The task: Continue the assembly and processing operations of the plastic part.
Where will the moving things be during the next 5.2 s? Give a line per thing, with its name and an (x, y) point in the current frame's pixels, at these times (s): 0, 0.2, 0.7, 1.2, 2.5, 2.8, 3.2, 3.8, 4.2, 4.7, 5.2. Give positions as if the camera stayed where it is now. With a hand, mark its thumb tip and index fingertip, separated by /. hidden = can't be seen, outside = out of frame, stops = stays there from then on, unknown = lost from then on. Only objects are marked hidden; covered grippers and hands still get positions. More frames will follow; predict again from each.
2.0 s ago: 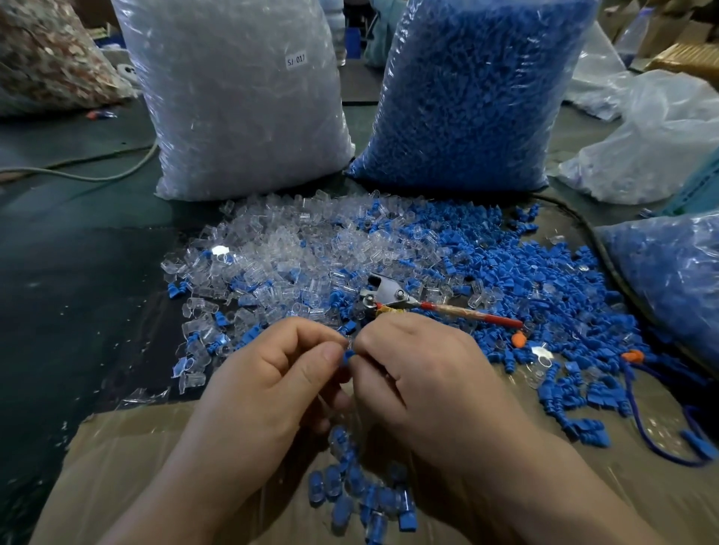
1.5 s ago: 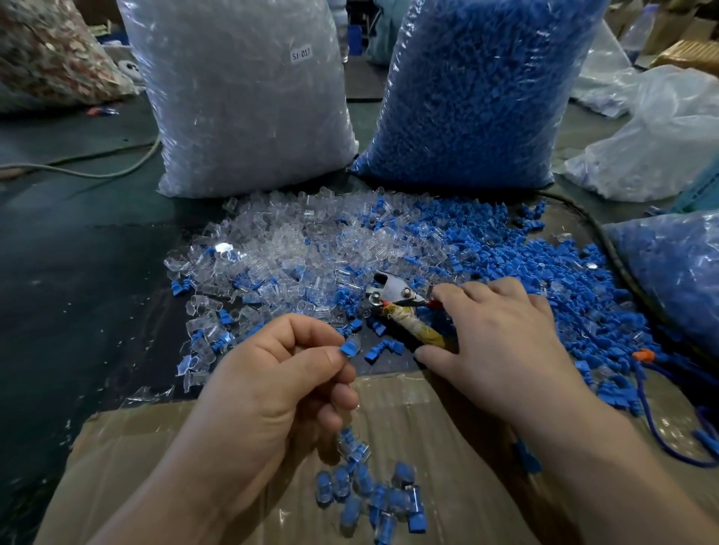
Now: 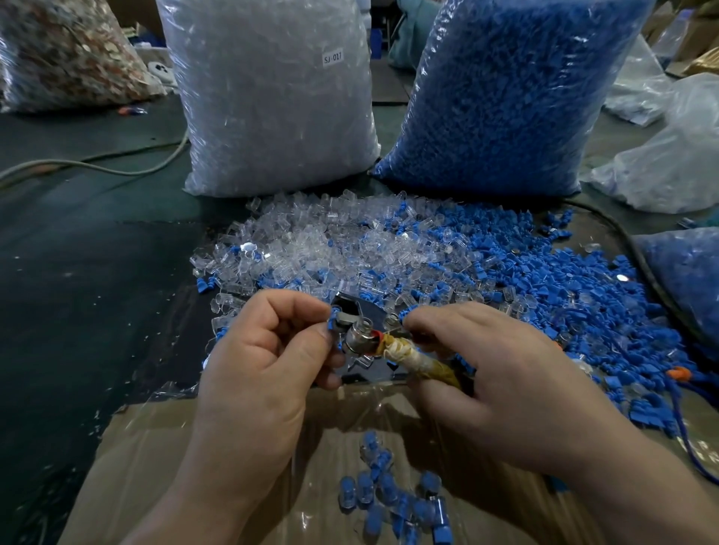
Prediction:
cutting pliers with red and yellow handles: (402, 346) (405, 348) (440, 318) (454, 308) stops
small blue and clear plastic part: (334, 319) (337, 322) (356, 346) (371, 347) (380, 373) (366, 358) (390, 385) (372, 438) stops
left hand: (326, 330)/(330, 316) (337, 331)/(333, 314) (343, 353)/(355, 346) (363, 353)/(375, 342) (375, 382)/(374, 366) (360, 341)/(350, 398) (381, 386)/(379, 381) (368, 371)/(356, 324) (351, 362)/(355, 339) (339, 335)/(347, 322) (323, 333)/(353, 298)
right hand: (413, 382)/(390, 328) (412, 383)/(389, 330) (428, 348)/(440, 289) (372, 359)/(381, 360) (378, 364)/(392, 392) (376, 354)/(388, 375) (395, 376)/(412, 414) (354, 356)/(371, 349) (373, 351)/(380, 347) (368, 353)/(379, 330) (354, 354)/(360, 327)

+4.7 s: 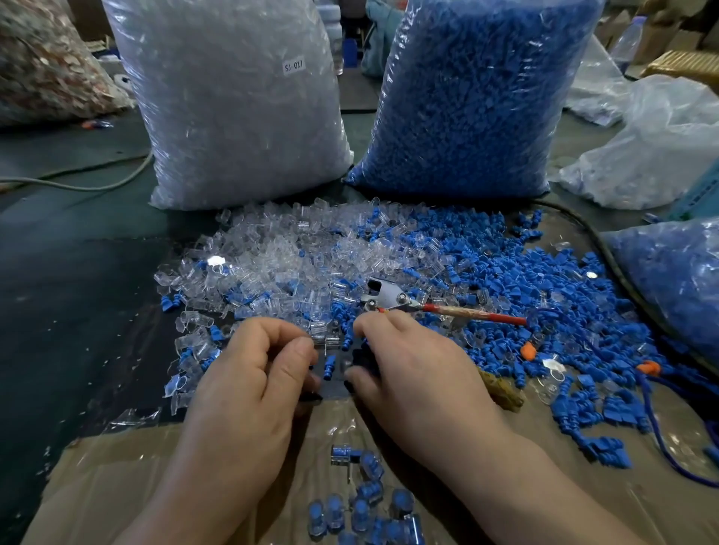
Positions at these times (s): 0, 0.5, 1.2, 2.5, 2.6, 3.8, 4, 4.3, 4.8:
cutting pliers with red and yellow handles: (422, 309) (422, 309) (422, 309) (422, 309) (422, 309) (380, 351) (388, 350) (384, 345) (378, 353)
small blue and clear plastic part: hidden hidden hidden (340, 372) (339, 368) (297, 344) (296, 340) stops
left hand: (304, 350)/(315, 335) (293, 348)/(320, 310) (309, 346)/(322, 350) (348, 391)/(343, 375) (333, 381)/(334, 373) (299, 357)/(290, 338) (286, 357)/(287, 334) (285, 356)/(287, 334) (301, 356)/(288, 336)
right hand: (341, 365)/(351, 341) (326, 368)/(333, 338) (380, 350)/(378, 354) (351, 369)/(334, 353) (378, 352)/(372, 283) (406, 396)/(373, 318) (411, 396)/(377, 317) (408, 391)/(374, 313) (402, 397)/(365, 314)

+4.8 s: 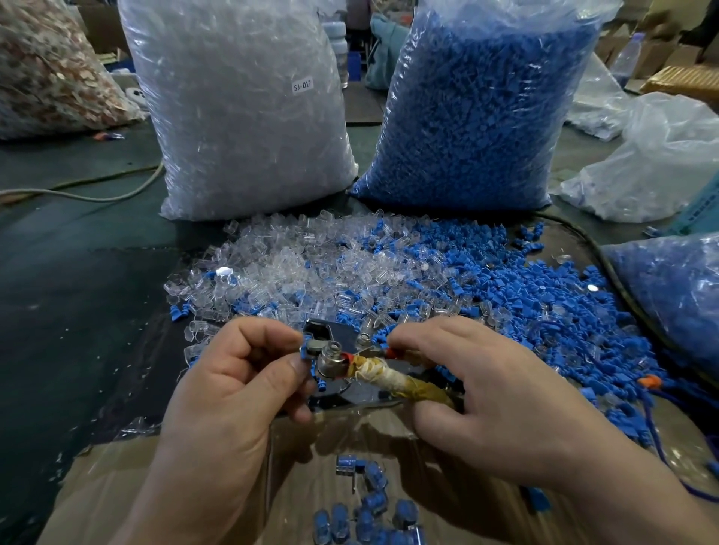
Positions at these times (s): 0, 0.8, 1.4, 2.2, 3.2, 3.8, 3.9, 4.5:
cutting pliers with red and yellow handles: (386, 365) (404, 339) (412, 335) stops
small blue and clear plastic part: (304, 346) (327, 374) (353, 372) (382, 478) (365, 463) stops
left hand: (311, 367)/(300, 348) (317, 379)/(322, 377) (351, 372)/(354, 355) (385, 484)/(383, 454) (295, 386)/(269, 363) (302, 367)/(299, 349) (322, 368)/(316, 360) (315, 362)/(309, 358)
right hand: (409, 408)/(373, 326) (394, 369)/(413, 317) (356, 376)/(362, 387) (367, 414)/(400, 419) (340, 396)/(351, 391) (362, 365)/(356, 352) (359, 365)/(354, 349) (361, 383)/(349, 366)

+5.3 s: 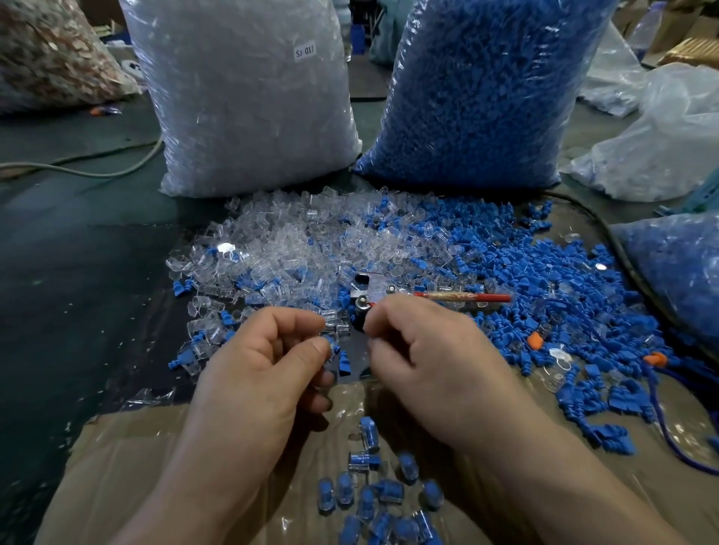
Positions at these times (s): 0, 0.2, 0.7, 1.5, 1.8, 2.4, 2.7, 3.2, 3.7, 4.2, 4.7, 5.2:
cutting pliers with red and yellow handles: (413, 294) (413, 294) (413, 294) (405, 310) (409, 311) (389, 333) (390, 341) (383, 346) (418, 311) (430, 308) stops
small blue and clear plastic part: (329, 335) (338, 341) (345, 349) (333, 342) (327, 337) (310, 325) (311, 327) (310, 329) (337, 349) (358, 346) (381, 375) (376, 441)
left hand: (319, 342)/(324, 326) (329, 345)/(333, 332) (344, 346)/(348, 334) (334, 358)/(339, 346) (322, 348)/(329, 338) (306, 338)/(302, 318) (301, 342)/(307, 320) (318, 336)/(307, 320) (329, 353)/(338, 339) (353, 332)/(361, 333) (379, 377)/(384, 376) (378, 445)/(371, 427)
right hand: (362, 339)/(364, 338) (357, 346)/(357, 329) (360, 360)/(342, 346) (397, 344)/(405, 275) (402, 341)/(418, 279) (406, 371)/(386, 312) (410, 381)/(381, 317) (390, 382)/(378, 342) (400, 335)/(422, 287) (361, 348)/(373, 364) (387, 371)/(411, 402) (377, 423)/(409, 430)

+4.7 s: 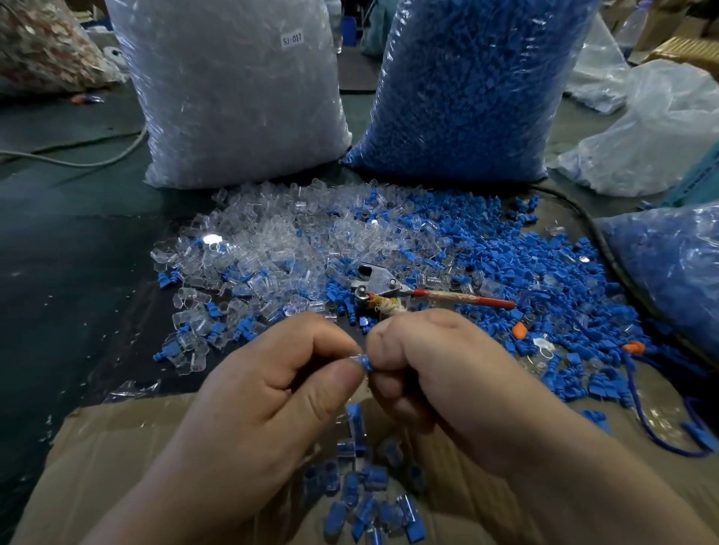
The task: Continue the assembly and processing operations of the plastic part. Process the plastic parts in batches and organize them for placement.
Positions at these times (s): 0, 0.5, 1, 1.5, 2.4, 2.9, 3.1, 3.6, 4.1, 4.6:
cutting pliers with red and yellow handles: (413, 300) (413, 300) (413, 300) (413, 300) (413, 300) (413, 300) (413, 300) (402, 286) (366, 324) (364, 338)
small blue and clear plastic part: (361, 362) (357, 429) hidden hidden hidden hidden hidden hidden hidden hidden
small blue and clear plastic part: hidden hidden hidden hidden (325, 332) (325, 339) (319, 338) (309, 331) (293, 317) (296, 328)
left hand: (359, 364)/(365, 364) (358, 431)/(354, 415) (317, 353)/(313, 336) (312, 342)/(308, 347) (322, 345)/(325, 326) (330, 358)/(326, 340) (315, 351)/(315, 337) (300, 342)/(302, 330) (288, 331)/(285, 316) (295, 340)/(295, 323)
right hand: (368, 358)/(390, 388) (360, 411)/(391, 417) (343, 338)/(340, 336) (331, 324)/(340, 332) (324, 347)/(326, 345) (337, 343)/(324, 339) (359, 338)/(357, 276) (398, 314)/(404, 272) (373, 360)/(358, 295) (368, 371)/(346, 309)

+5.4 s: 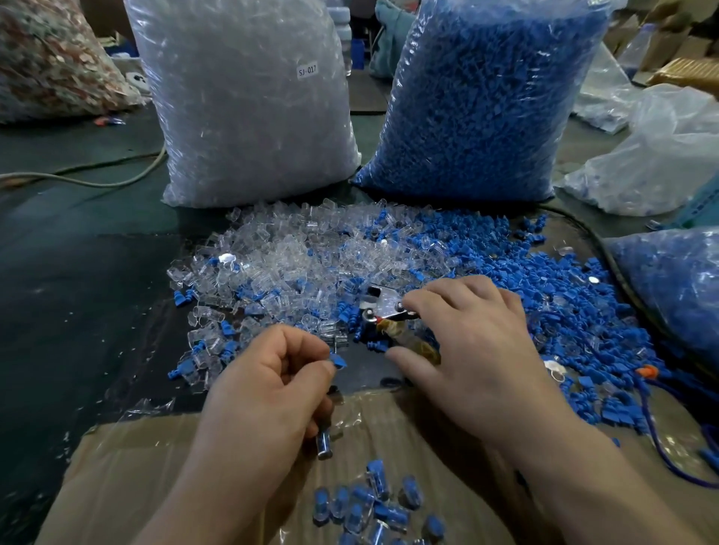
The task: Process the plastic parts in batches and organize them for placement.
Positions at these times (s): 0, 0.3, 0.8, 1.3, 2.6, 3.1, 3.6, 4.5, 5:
cutting pliers with red and yellow handles: (402, 321) (427, 326) (427, 326) (427, 326) (427, 326) (427, 326) (427, 326) (414, 310) (410, 321)
small blue and clear plastic part: (337, 361) (351, 358) (367, 384) hidden hidden hidden hidden hidden hidden
left hand: (330, 359)/(337, 341) (342, 358)/(350, 343) (364, 389)/(367, 367) (375, 444)/(371, 425) (330, 367)/(328, 350) (315, 348)/(317, 352) (333, 357)/(334, 341) (325, 368)/(329, 352) (317, 365)/(322, 347)
right hand: (381, 346)/(392, 309) (356, 367)/(356, 367) (366, 382)/(380, 418) (368, 436)/(389, 443) (359, 332)/(372, 345) (348, 347)/(357, 338) (348, 362)/(338, 350) (403, 341)/(424, 274) (405, 344)/(420, 297)

